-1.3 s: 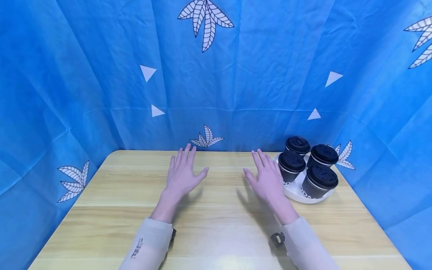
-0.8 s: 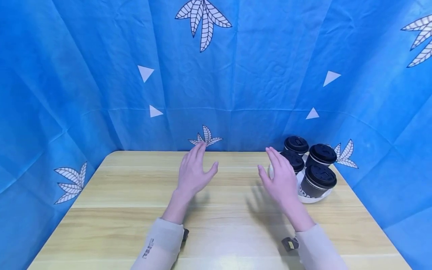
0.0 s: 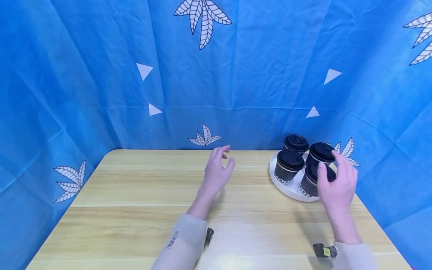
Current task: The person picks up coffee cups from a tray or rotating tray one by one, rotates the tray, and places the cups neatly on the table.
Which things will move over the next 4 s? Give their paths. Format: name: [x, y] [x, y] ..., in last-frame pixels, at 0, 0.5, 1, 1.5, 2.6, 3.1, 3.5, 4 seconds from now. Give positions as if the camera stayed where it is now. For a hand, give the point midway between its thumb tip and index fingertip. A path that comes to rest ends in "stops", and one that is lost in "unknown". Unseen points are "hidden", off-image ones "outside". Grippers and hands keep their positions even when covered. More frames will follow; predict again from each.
round white tray: [300, 176] [300, 176] [300, 176] [301, 176] [290, 174] [272, 172] [252, 171] [228, 173]
black lidded coffee cup: [288, 166] [288, 166] [288, 166] [288, 164] [277, 163] [260, 162] [239, 164] [214, 167]
black lidded coffee cup: [315, 180] [315, 180] [315, 180] [318, 179] [305, 178] [287, 175] [266, 172] [242, 173]
black lidded coffee cup: [320, 155] [320, 155] [320, 155] [321, 155] [310, 153] [290, 151] [269, 148] [242, 148]
black lidded coffee cup: [296, 146] [296, 146] [296, 146] [295, 145] [285, 144] [266, 142] [245, 142] [218, 145]
left hand: [229, 152] [239, 153] [255, 160] [267, 170] [260, 170] [243, 170] [225, 172] [202, 178]
right hand: [326, 157] [351, 165] [341, 177] [329, 183] unknown

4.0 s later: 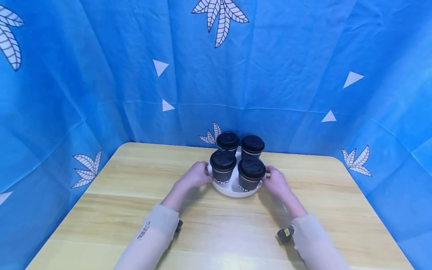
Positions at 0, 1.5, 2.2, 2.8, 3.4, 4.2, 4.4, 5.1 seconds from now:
round white tray: [237, 173] [221, 178] stops
black lidded coffee cup: [223, 167] [207, 172] [207, 172] [207, 171] [207, 171] [206, 168] [205, 166] [201, 162]
black lidded coffee cup: [250, 174] [236, 178] stops
black lidded coffee cup: [252, 149] [236, 151] stops
black lidded coffee cup: [228, 144] [212, 147] stops
left hand: [210, 176] [193, 176] [198, 168] [201, 169] [202, 170] [201, 168] [200, 166] [196, 161]
right hand: [262, 173] [248, 170] stops

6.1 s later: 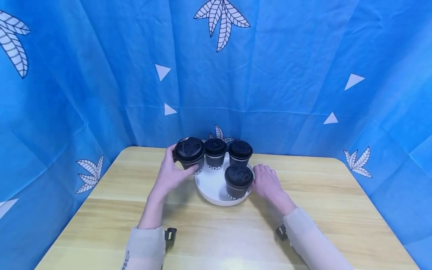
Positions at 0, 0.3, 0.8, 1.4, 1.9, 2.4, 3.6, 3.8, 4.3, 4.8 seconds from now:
black lidded coffee cup: [190, 155] [187, 153] [179, 147] [171, 146] [164, 146] [157, 147] [144, 156] stops
left hand: [185, 155] [182, 152] [174, 148] [165, 146] [158, 146] [151, 148] [138, 155] [137, 156] [136, 157] [131, 152]

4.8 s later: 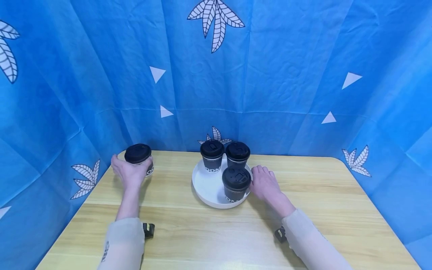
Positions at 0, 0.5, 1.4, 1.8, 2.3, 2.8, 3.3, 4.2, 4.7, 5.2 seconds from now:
black lidded coffee cup: [236, 184] [236, 184] [236, 184] [236, 184] [236, 184] [235, 184] [234, 184] [230, 185] [228, 186] [224, 186]
black lidded coffee cup: [238, 155] [238, 155] [238, 155] [238, 155] [238, 155] [238, 156] [239, 157] [241, 159] [242, 161] [243, 164]
left hand: [127, 155] [130, 148] [165, 150] [180, 155] [189, 171] [191, 180] [191, 179] [191, 173] [190, 170] [190, 177]

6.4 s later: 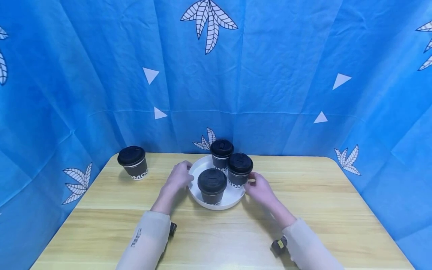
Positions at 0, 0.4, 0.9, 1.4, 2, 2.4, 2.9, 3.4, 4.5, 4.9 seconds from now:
black lidded coffee cup: [212, 186] [210, 186] [207, 185] [204, 184] stops
black lidded coffee cup: [240, 170] [239, 171] [239, 173] [238, 176] [237, 178] stops
left hand: [187, 172] [186, 174] [185, 179] [186, 176] [185, 173] [185, 172] [186, 171] [185, 161] [199, 181] [200, 182]

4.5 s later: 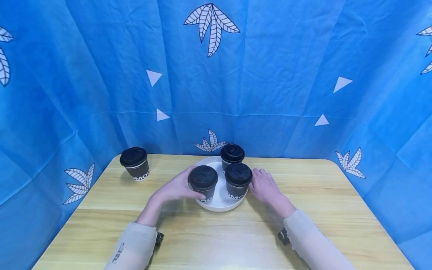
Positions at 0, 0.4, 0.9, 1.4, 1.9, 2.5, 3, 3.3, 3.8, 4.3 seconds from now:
black lidded coffee cup: [203, 184] [203, 184] [203, 183] [202, 179] [198, 174] [190, 164] [181, 157] [176, 155] [170, 154] [166, 156]
left hand: [201, 182] [202, 183] [202, 183] [201, 180] [197, 174] [188, 164] [179, 158] [174, 156] [167, 155] [163, 157]

